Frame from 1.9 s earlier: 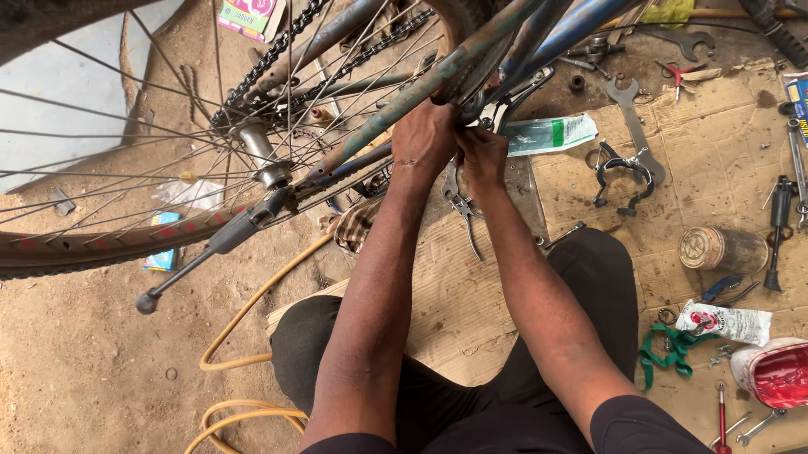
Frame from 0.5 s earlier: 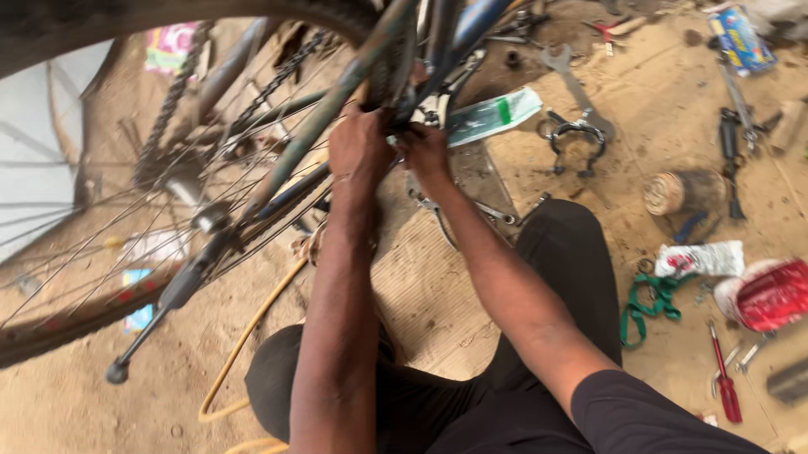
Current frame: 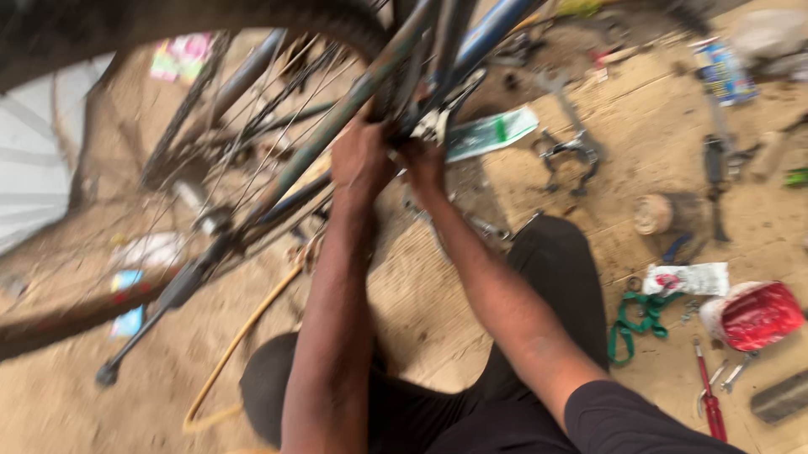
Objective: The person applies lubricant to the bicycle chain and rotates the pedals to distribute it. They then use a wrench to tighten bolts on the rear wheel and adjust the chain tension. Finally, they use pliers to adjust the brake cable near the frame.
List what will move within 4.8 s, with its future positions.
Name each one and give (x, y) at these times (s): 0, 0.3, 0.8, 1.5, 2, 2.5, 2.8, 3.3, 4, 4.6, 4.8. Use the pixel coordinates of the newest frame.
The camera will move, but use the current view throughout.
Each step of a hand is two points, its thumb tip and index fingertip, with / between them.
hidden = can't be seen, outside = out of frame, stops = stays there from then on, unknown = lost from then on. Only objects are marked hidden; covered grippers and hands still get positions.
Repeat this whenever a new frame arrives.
metal pliers: (426, 218) (426, 218) (426, 218) (426, 218) (426, 218) (426, 218) (426, 218) (426, 218) (426, 218) (442, 227) (424, 215)
left hand: (386, 150)/(395, 126) (376, 144)/(393, 126) (380, 140)/(394, 126) (380, 138)/(396, 121) (379, 140)/(396, 122) (382, 139)/(394, 124) (381, 142)/(393, 122) (381, 139)/(396, 122) (372, 136)/(388, 118) (376, 139)/(392, 122) (379, 136)/(393, 121)
right hand: (398, 136)/(397, 143) (394, 133)/(397, 137) (395, 137)/(388, 142) (392, 132)/(390, 137) (396, 137)/(396, 142) (393, 140)/(395, 142) (402, 152)/(398, 144) (391, 137)/(385, 141) (451, 246)/(458, 217) (429, 238)/(435, 238) (412, 224)/(412, 232)

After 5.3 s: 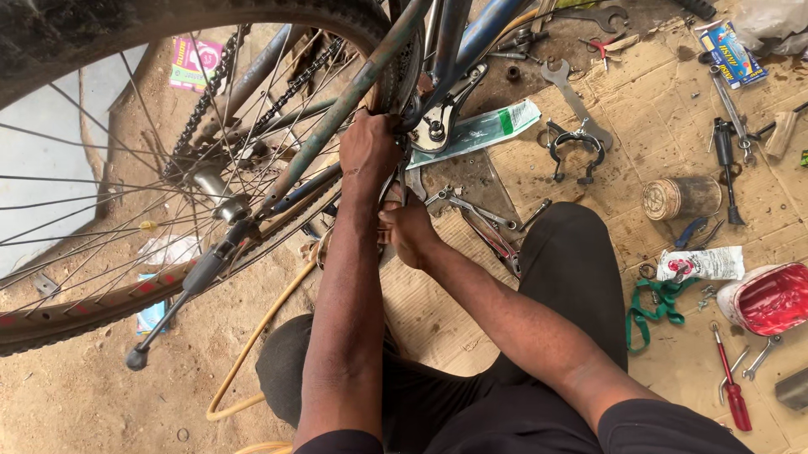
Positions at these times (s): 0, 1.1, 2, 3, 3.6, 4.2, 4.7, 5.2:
metal pliers: (394, 197) (391, 189) (435, 140) (435, 154) (419, 163) (422, 164) (434, 149) (426, 138)
left hand: (388, 136)/(398, 118) (407, 129)/(401, 120) (383, 131)/(395, 120) (384, 135)/(396, 121) (387, 133)/(394, 123) (390, 133)/(394, 117) (387, 135)/(392, 124) (381, 134)/(392, 124)
right hand: (383, 213)/(387, 182) (393, 168)/(389, 180) (472, 156)/(443, 126) (458, 172)/(437, 161) (410, 195)/(417, 181) (426, 200)/(427, 200) (453, 172)/(439, 159) (452, 148)/(438, 145)

